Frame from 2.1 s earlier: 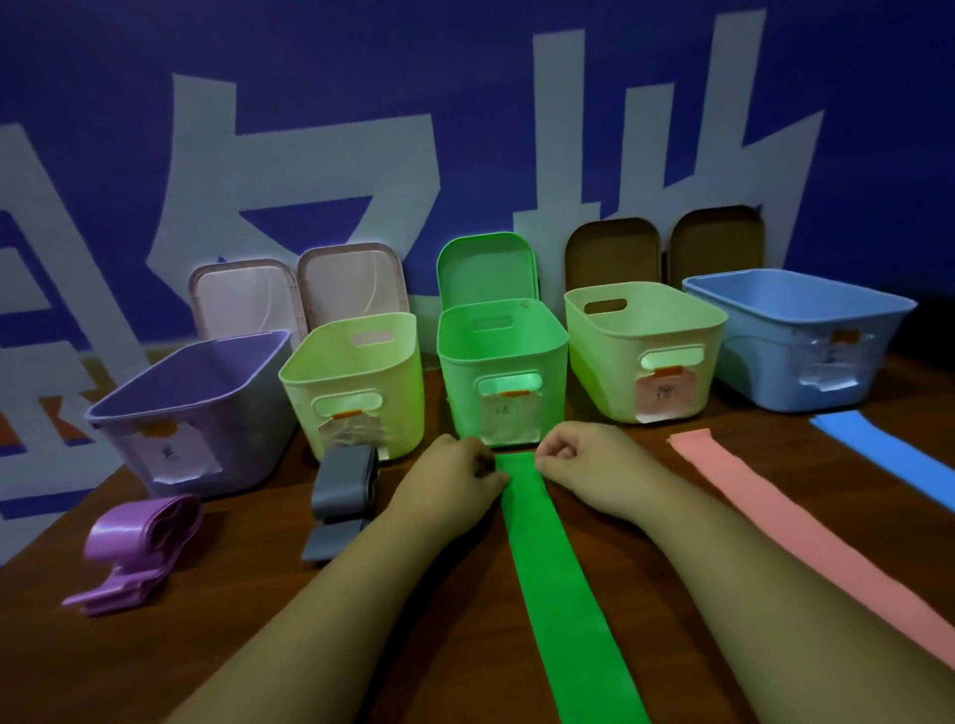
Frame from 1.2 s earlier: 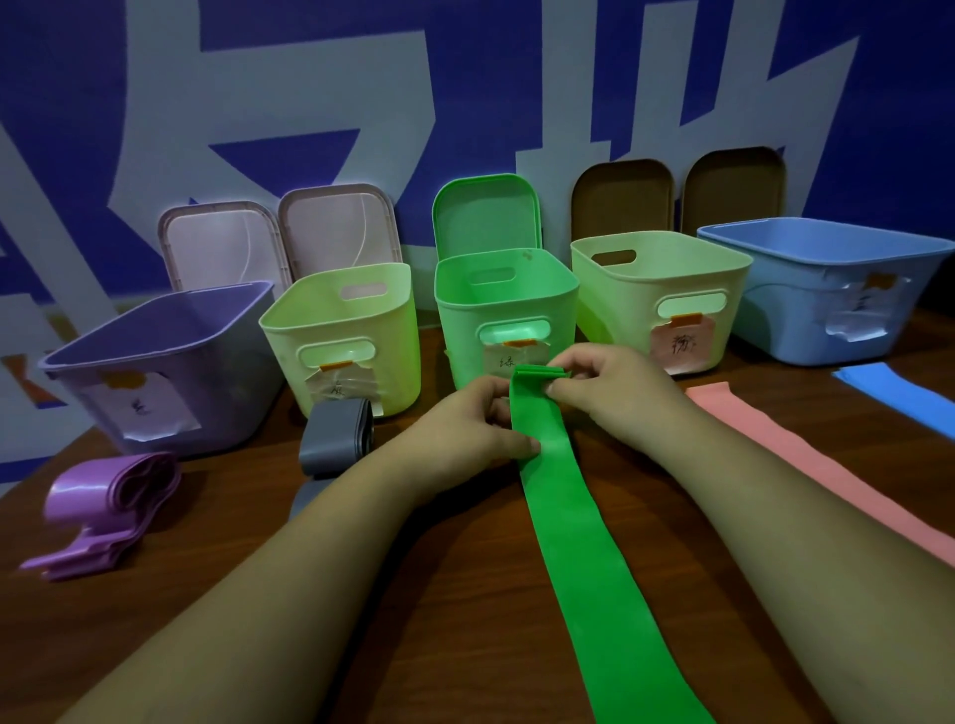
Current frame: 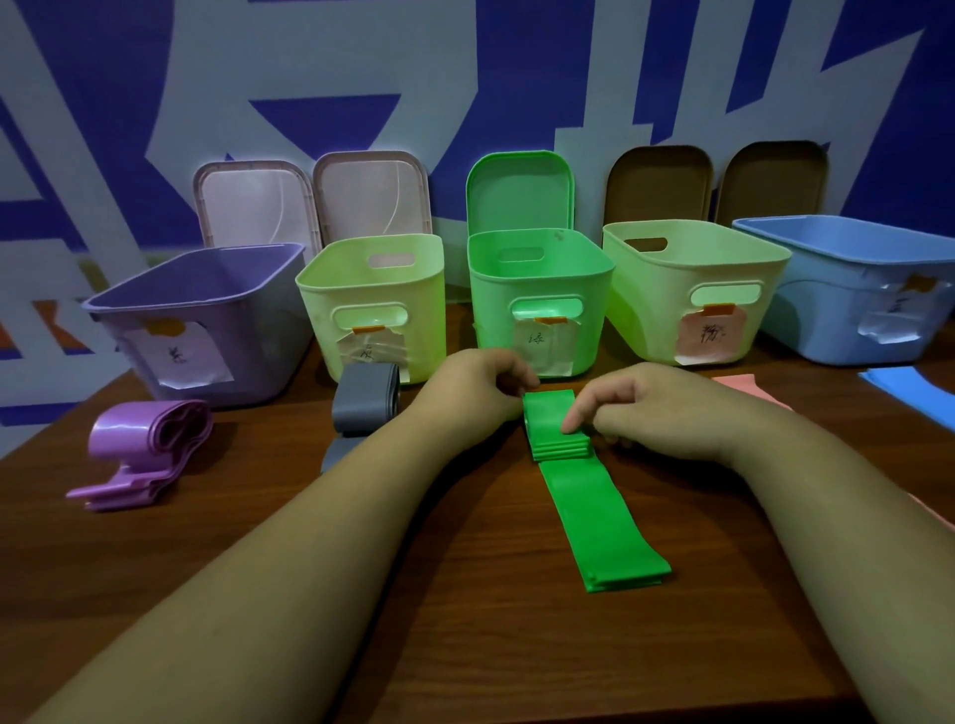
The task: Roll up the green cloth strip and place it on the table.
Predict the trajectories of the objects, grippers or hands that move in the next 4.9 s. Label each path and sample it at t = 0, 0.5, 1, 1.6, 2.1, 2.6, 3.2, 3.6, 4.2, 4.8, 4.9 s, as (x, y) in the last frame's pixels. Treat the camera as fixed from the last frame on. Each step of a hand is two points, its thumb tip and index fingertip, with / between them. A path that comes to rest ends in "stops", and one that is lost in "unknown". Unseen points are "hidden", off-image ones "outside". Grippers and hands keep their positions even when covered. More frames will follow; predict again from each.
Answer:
green cloth strip: (582, 487) (583, 488) (587, 495) (585, 493) (588, 496) (588, 496) (577, 485) (567, 436) (565, 436) (570, 453) (571, 455)
left hand: (522, 406)/(539, 386) (516, 429)/(548, 411) (576, 451)/(569, 429) (569, 414)/(567, 409) (581, 447)/(577, 431) (585, 448)/(576, 428) (556, 420)/(525, 394) (561, 412)/(555, 395) (547, 429)/(543, 396) (540, 408)/(562, 395) (544, 405)/(560, 401)
right hand: (592, 415)/(560, 425) (583, 402)/(579, 409) (584, 395)/(581, 406) (586, 394)/(581, 403) (585, 391)/(581, 401) (583, 393)/(580, 402) (555, 408)/(562, 395) (570, 365)/(577, 351) (581, 409)/(566, 383) (583, 392)/(599, 421) (573, 394)/(601, 419)

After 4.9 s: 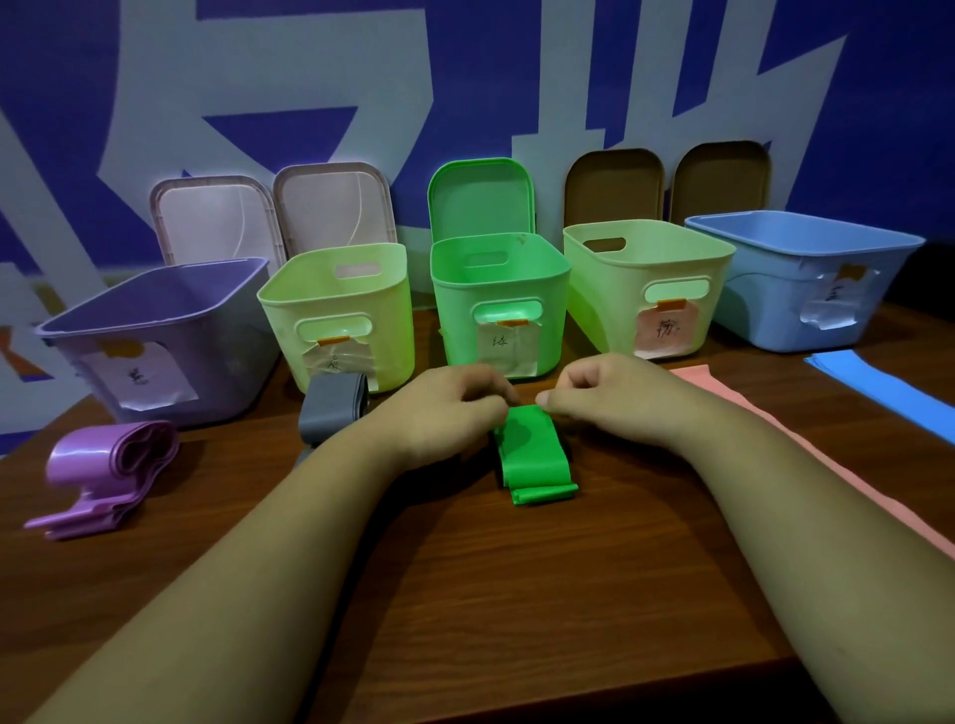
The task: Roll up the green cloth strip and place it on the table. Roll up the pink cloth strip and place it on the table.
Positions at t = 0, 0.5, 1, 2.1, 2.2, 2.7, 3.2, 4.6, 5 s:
green cloth strip: (534, 452) (531, 438) (521, 416) (509, 412) stops
pink cloth strip: (813, 448) (813, 448) (813, 448) (884, 490) (892, 487) (833, 438) (835, 439) (819, 425) (780, 384)
left hand: (507, 405)/(523, 400) (514, 419)/(509, 372) (504, 384)/(501, 358) (700, 361)/(698, 353) (713, 356)/(710, 344) (701, 362)/(688, 334) (689, 381)/(704, 352) (749, 394)/(701, 343) (700, 375)/(695, 344)
right hand: (534, 393)/(563, 416) (527, 399)/(551, 401) (547, 385)/(554, 403) (721, 371)/(711, 351) (725, 366)/(721, 358) (739, 334)/(731, 328) (751, 366)/(745, 365) (731, 356)/(726, 354) (740, 337)/(735, 329)

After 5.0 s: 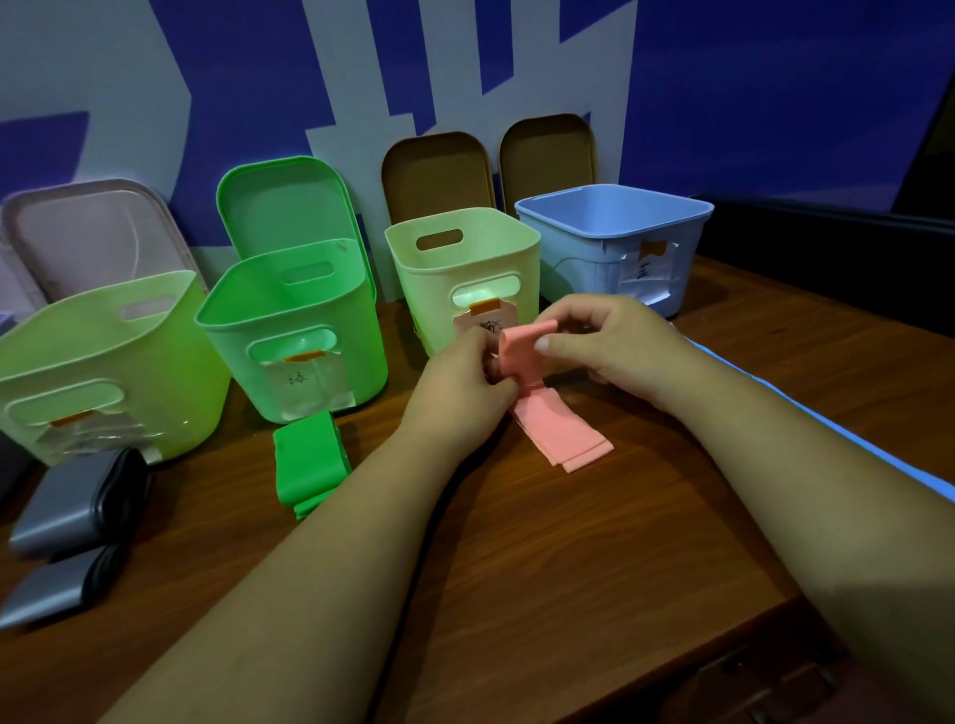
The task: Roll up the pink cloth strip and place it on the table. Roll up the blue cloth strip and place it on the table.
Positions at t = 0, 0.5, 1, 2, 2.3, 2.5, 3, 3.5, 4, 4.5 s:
blue cloth strip: (821, 421) (821, 421) (821, 421) (821, 421) (821, 421) (821, 421) (852, 429) (890, 416) (869, 433) (870, 442)
left hand: (516, 380)/(508, 348) (512, 395)/(512, 360) (495, 384)/(514, 367) (536, 362)/(540, 349) (641, 351)/(638, 357) (660, 336)/(630, 342) (664, 330)/(656, 320) (709, 299)/(702, 283) (726, 377)/(726, 334) (709, 373)/(739, 349)
right hand: (540, 338)/(534, 331) (553, 382)/(543, 380) (548, 354)/(560, 395) (577, 355)/(583, 367) (728, 359)/(741, 359) (728, 366)/(742, 359) (732, 362)/(741, 359) (736, 344)/(736, 328) (765, 339)/(754, 327) (788, 369)/(775, 376)

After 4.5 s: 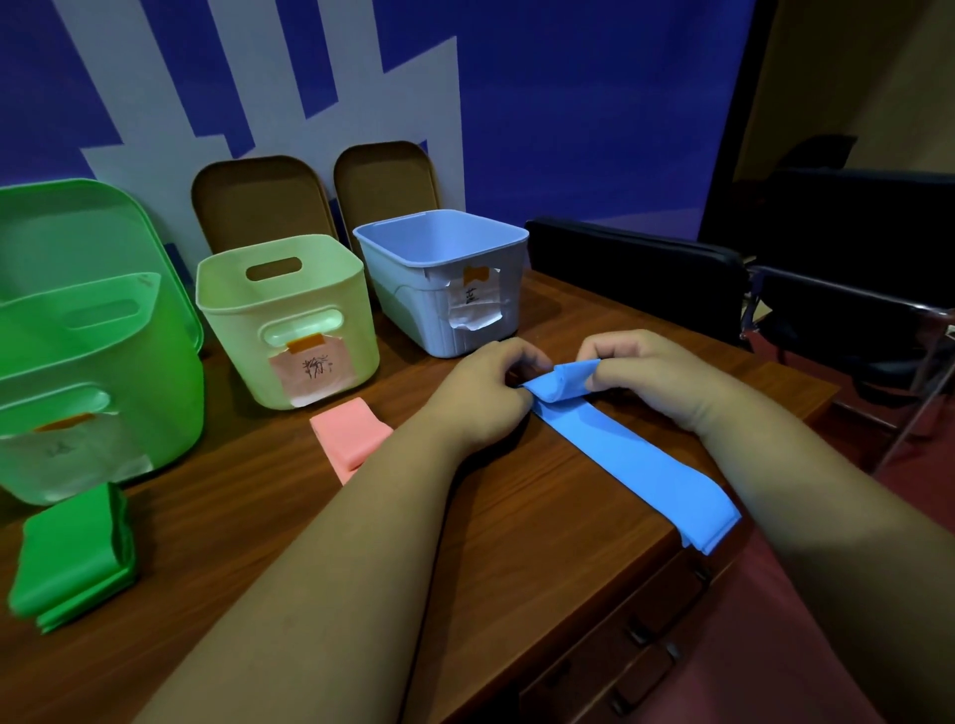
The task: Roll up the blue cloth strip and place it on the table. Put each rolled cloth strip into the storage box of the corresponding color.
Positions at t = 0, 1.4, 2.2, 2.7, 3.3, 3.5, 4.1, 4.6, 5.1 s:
blue cloth strip: (627, 452) (601, 421) (554, 394) (563, 402) (534, 372) (526, 372) stops
left hand: (529, 392)/(551, 367) (590, 395)/(559, 395) (520, 376)/(506, 357) (524, 358)/(526, 365) (505, 348)/(493, 331) (503, 347)/(476, 334) (442, 363)/(450, 357) outside outside
right hand: (588, 384)/(582, 390) (565, 351)/(555, 337) (570, 371)/(556, 356) (596, 358)/(577, 382) (558, 358)/(553, 372) (556, 374)/(557, 376) (533, 352)/(549, 353) (73, 496)/(98, 489) outside

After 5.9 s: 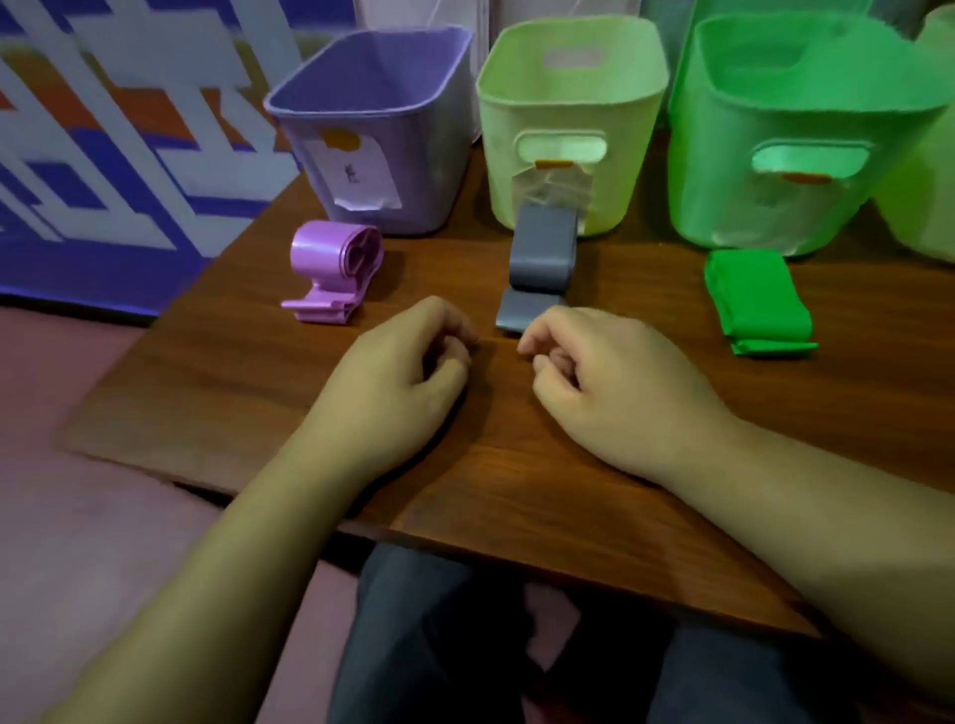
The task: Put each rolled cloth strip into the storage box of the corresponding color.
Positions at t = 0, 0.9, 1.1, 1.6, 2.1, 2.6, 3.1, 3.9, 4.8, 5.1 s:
purple rolled cloth strip: (333, 269) (333, 269) (333, 269) (324, 262) (301, 114) (351, 34) (370, 163) (380, 152) stops
left hand: (456, 347)/(474, 341) (280, 199)/(312, 198) (290, 212)/(330, 208) (293, 252)/(324, 239) (257, 129)/(286, 105) (229, 70)/(257, 62) (236, 97)/(273, 84) (442, 191)/(440, 216) (528, 244)/(518, 219) (509, 258)/(523, 215)
right hand: (538, 357)/(522, 349) (481, 274)/(459, 288) (421, 235)/(396, 245) (301, 272)/(354, 283) (291, 131)/(345, 133) (369, 39)/(378, 17) (374, 164)/(384, 153) (522, 65)/(497, 48) (552, 277)/(578, 293) (561, 304)/(572, 301)

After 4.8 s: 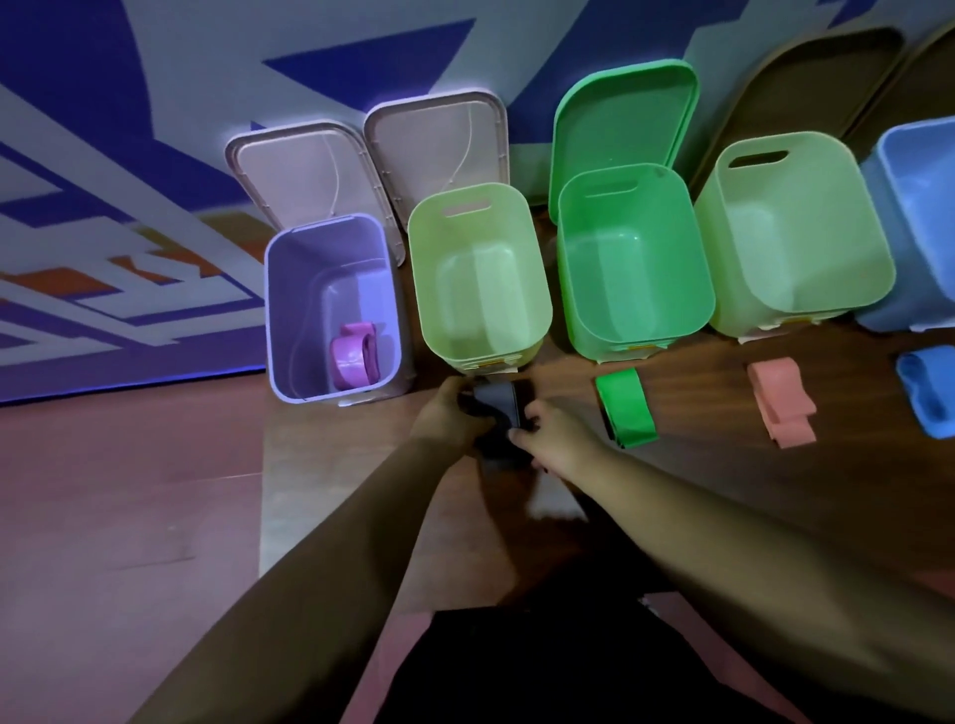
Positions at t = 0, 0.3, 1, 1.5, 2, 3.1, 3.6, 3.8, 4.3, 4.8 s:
green cloth strip: (625, 408) (625, 408) (625, 408) (625, 408) (625, 408) (625, 408) (635, 417) (650, 417) (746, 355) (724, 316)
gray rolled cloth strip: (501, 419) (504, 428) (505, 355) (484, 299) (475, 332) (480, 321) stops
left hand: (490, 425)/(473, 387) (484, 446)/(480, 403) (499, 393)/(480, 365) (464, 387)/(454, 356) (454, 395)/(449, 353) (614, 409)/(617, 396) (629, 400)/(613, 377) (650, 403)/(640, 382) (760, 383)/(736, 357) (696, 350)/(680, 335)
right hand: (508, 431)/(523, 415) (518, 448)/(522, 429) (508, 361)/(525, 329) (491, 295)/(477, 260) (474, 326)/(460, 297) (682, 409)/(666, 417) (696, 446)/(697, 459) (704, 433)/(700, 422) (759, 368)/(755, 343) (744, 312)/(745, 302)

